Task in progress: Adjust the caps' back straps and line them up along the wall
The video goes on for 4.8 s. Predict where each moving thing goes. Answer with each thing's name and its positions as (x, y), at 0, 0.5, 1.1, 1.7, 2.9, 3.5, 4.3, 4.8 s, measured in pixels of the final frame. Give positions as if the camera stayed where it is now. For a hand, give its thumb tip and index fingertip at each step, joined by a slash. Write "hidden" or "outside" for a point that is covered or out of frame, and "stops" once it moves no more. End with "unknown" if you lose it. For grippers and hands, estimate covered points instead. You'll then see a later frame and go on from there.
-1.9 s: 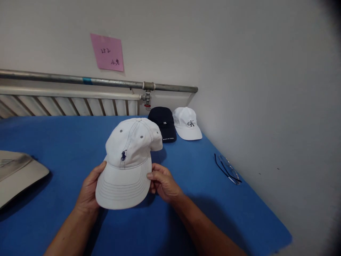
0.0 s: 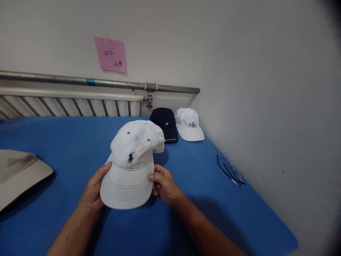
white cap with polo pony logo: (132, 162) (133, 158) (127, 149) (130, 139) (132, 123) (131, 123) (129, 126) (129, 126)
left hand: (115, 166)/(116, 163) (117, 167)/(119, 155) (120, 164)/(120, 152) (142, 177)/(142, 171) (147, 179)/(147, 173) (147, 180)/(147, 175) stops
right hand: (148, 176)/(150, 173) (149, 171)/(148, 167) (146, 169)/(144, 167) (149, 155)/(149, 158) (140, 136)/(143, 138) (139, 136)/(141, 139) (139, 144)/(140, 144) (134, 146)/(136, 143)

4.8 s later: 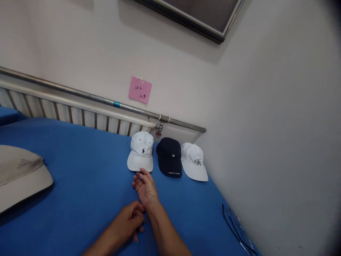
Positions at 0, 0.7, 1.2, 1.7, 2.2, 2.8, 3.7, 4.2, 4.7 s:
beige cap with metal buckle: (19, 174) (19, 174) (19, 174) (19, 174) (19, 174) outside (145, 189) (125, 226) (121, 220)
left hand: (144, 218)/(145, 213) (145, 219)/(145, 213) (146, 217)/(146, 213) (145, 219)/(144, 215) (72, 176)/(78, 175) (19, 184)/(25, 185) (102, 199)/(111, 193) (97, 197)/(98, 184) unknown
right hand: (139, 173)/(142, 169) (147, 168)/(148, 166) (149, 167)/(150, 167) (143, 181)/(144, 181) (143, 199)/(144, 195) (142, 198)/(143, 195) unknown

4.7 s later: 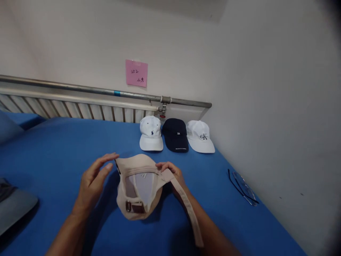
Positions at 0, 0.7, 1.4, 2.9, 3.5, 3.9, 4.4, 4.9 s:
beige cap with metal buckle: (140, 187) (139, 185) (142, 203) (146, 198) (142, 206) (141, 205) (141, 208) (139, 211)
right hand: (161, 170)/(163, 173) (160, 177)/(160, 165) (171, 172)/(164, 181) (166, 171)/(161, 176) (155, 182)/(155, 186) (150, 184)/(152, 190) (151, 184)/(153, 188) (150, 189)/(151, 191)

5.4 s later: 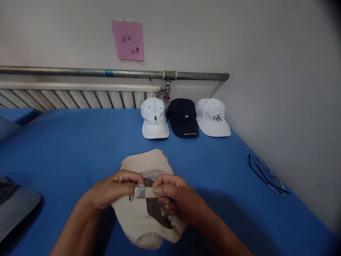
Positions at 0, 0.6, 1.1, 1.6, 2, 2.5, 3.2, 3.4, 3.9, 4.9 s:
beige cap with metal buckle: (148, 200) (149, 200) (151, 201) (152, 202) (152, 202) (150, 200) (151, 201) (152, 201) (152, 203) (135, 203)
left hand: (142, 191)/(137, 198) (142, 190)/(143, 185) (150, 199)/(147, 190) (149, 193)/(148, 190) (151, 194)/(150, 190) (148, 192)/(140, 189) (142, 192)/(135, 205) (142, 194)/(135, 205) (138, 197)/(127, 208) (125, 210)/(122, 202)
right hand: (154, 191)/(158, 192) (152, 190)/(154, 191) (154, 189)/(156, 194) (159, 192)/(159, 187) (157, 196)/(160, 191) (150, 203)/(145, 188) (150, 206)/(149, 196) (151, 209)/(151, 199) (157, 209)/(154, 203) unknown

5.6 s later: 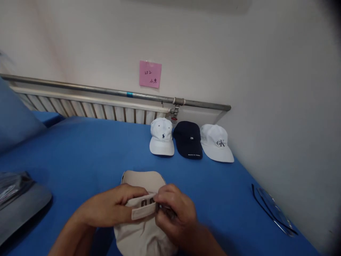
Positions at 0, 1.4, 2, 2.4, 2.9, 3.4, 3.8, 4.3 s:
beige cap with metal buckle: (143, 214) (147, 207) (154, 217) stops
left hand: (152, 212)/(149, 216) (152, 202)/(156, 184) (155, 198)/(154, 186) (156, 197)/(153, 185) (159, 201)/(155, 191) (158, 198)/(153, 188) (158, 200)/(153, 192) (155, 199)/(151, 192)
right hand: (164, 209)/(155, 204) (156, 219)/(156, 218) (167, 212)/(170, 219) (165, 210)/(169, 219) (160, 211)/(165, 217) (166, 209)/(166, 213) (165, 207)/(165, 213) (167, 207)/(164, 208)

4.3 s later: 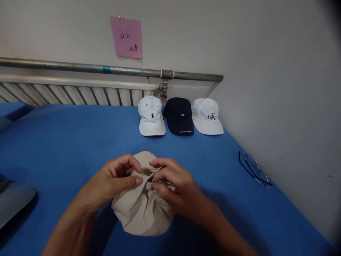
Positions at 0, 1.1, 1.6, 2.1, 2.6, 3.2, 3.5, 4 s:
left hand: (143, 179)/(138, 173) (141, 179)/(134, 176) (140, 181)/(136, 178) (146, 189)/(144, 180) (151, 188)/(151, 187) (150, 191)/(145, 197) (151, 193)/(144, 199) (152, 194)/(144, 202)
right hand: (157, 184)/(153, 187) (154, 190)/(148, 178) (153, 189)/(151, 184) (155, 188)/(155, 187) (152, 185)/(156, 187) (155, 195)/(158, 194) (153, 198)/(162, 201) (151, 198)/(164, 200)

